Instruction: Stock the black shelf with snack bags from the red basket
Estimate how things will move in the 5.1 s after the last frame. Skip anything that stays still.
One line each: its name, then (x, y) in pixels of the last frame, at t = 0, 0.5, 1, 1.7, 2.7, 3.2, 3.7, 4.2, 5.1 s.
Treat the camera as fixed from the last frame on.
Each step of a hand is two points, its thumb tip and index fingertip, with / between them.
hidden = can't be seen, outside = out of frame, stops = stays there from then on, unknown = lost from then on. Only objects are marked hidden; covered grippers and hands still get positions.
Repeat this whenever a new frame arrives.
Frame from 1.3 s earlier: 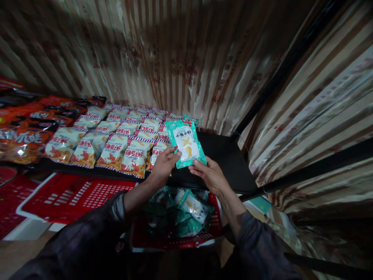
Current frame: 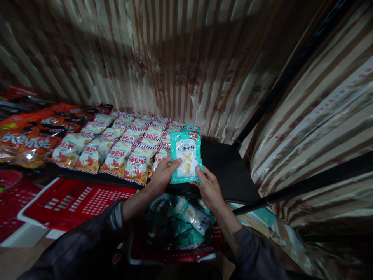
teal and white snack bag: (186, 157) (188, 156) (192, 156) (187, 168) (202, 173) (192, 160) (186, 156) (190, 158) (200, 160)
left hand: (186, 159)/(186, 158) (181, 162)/(173, 146) (196, 169)/(190, 150) (185, 157)/(185, 162) (198, 183)/(200, 172) (191, 170)/(190, 160) (186, 162)/(186, 157) (191, 170)/(189, 159) (190, 173)/(188, 160)
right hand: (196, 167)/(191, 164) (196, 166)/(191, 164) (193, 175)/(195, 160) (203, 166)/(205, 157) (215, 158)/(212, 160) (205, 163)/(201, 164) (196, 171)/(196, 165) (198, 172)/(198, 159) (204, 164)/(202, 162)

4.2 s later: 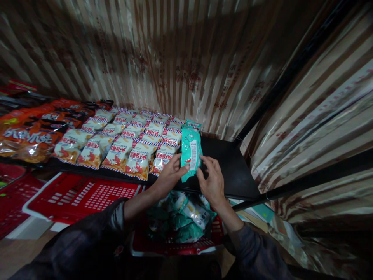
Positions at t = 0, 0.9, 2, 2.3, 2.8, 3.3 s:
teal and white snack bag: (191, 154) (201, 156) (193, 152) (192, 150) stops
left hand: (192, 165)/(190, 154) (191, 169)/(189, 156) (186, 169)/(187, 156) (186, 170)/(187, 157) (187, 170)/(188, 158) (190, 167)/(192, 155)
right hand: (199, 168)/(199, 155) (205, 160)/(202, 158) (197, 155)/(196, 153) (195, 153)/(195, 152) (193, 155)/(197, 149) unknown

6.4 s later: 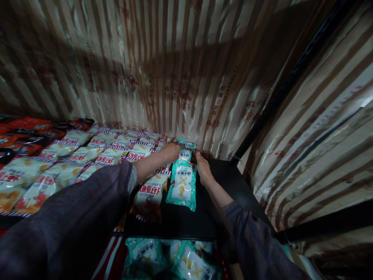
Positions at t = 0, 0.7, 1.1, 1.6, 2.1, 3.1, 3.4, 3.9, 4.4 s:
teal and white snack bag: (182, 185) (182, 183) (182, 179) (183, 180) (183, 175) stops
left hand: (176, 152)/(182, 148) (188, 206)/(190, 184) (185, 205)/(188, 182) (185, 207)/(186, 186) (187, 207)/(188, 183) (188, 205)/(186, 183) (187, 206)/(187, 183) (188, 207)/(188, 184) (188, 208)/(189, 185)

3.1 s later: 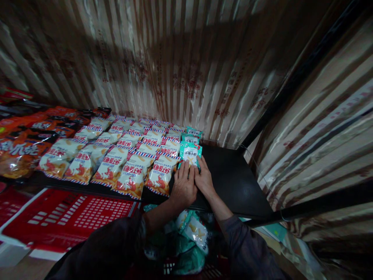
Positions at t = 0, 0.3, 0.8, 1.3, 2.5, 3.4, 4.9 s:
teal and white snack bag: (189, 159) (191, 159) (191, 159) (192, 161) (195, 166) stops
left hand: (194, 184)/(193, 166) (193, 184)/(193, 166) (194, 185)/(195, 166) (194, 186)/(196, 167) (166, 217)/(166, 206) (176, 223)/(176, 221) (205, 181)/(201, 177)
right hand: (195, 166)/(196, 156) (195, 167)/(198, 157) (196, 168)/(199, 158) (197, 171)/(199, 160) (195, 218)/(193, 208) (189, 228)/(187, 225) (214, 175)/(207, 176)

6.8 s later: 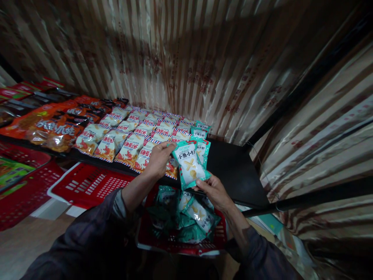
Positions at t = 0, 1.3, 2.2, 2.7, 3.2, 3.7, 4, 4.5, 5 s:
teal and white snack bag: (190, 164) (199, 162) (201, 160) (195, 157) (189, 168) (185, 158) (187, 161) (191, 162) (193, 160)
left hand: (180, 144)/(176, 146) (184, 147)/(182, 147) (182, 146)/(179, 148) (183, 145)/(185, 143) (183, 144)/(180, 150) (174, 138)/(170, 142) (176, 141)/(171, 145) (175, 143)/(177, 145) (179, 145)/(182, 145)
right hand: (196, 181)/(195, 179) (210, 174)/(209, 172) (213, 171)/(213, 168) (206, 182)/(199, 182) (187, 190)/(186, 192) (198, 179)/(199, 183) (200, 172)/(197, 173) (205, 171)/(202, 178) (209, 174)/(208, 161)

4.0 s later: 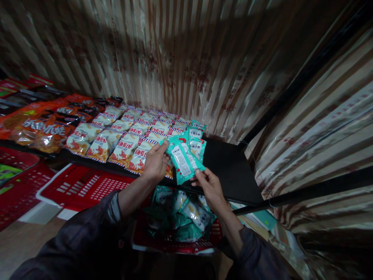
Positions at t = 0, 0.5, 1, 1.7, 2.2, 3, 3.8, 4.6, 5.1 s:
teal and white snack bag: (182, 159) (186, 161) (188, 159) (192, 159) (204, 157) (200, 160) (193, 159) stops
left hand: (171, 140)/(167, 144) (170, 142)/(172, 144) (174, 144)/(178, 144) (175, 141)/(186, 145) (193, 162)/(195, 156) (192, 182)/(192, 164) (187, 180)/(187, 162) stops
right hand: (195, 170)/(193, 172) (201, 169)/(198, 176) (205, 173)/(204, 159) (187, 180)/(204, 156) (204, 167)/(209, 155) (204, 166)/(204, 161) (195, 166)/(196, 163) stops

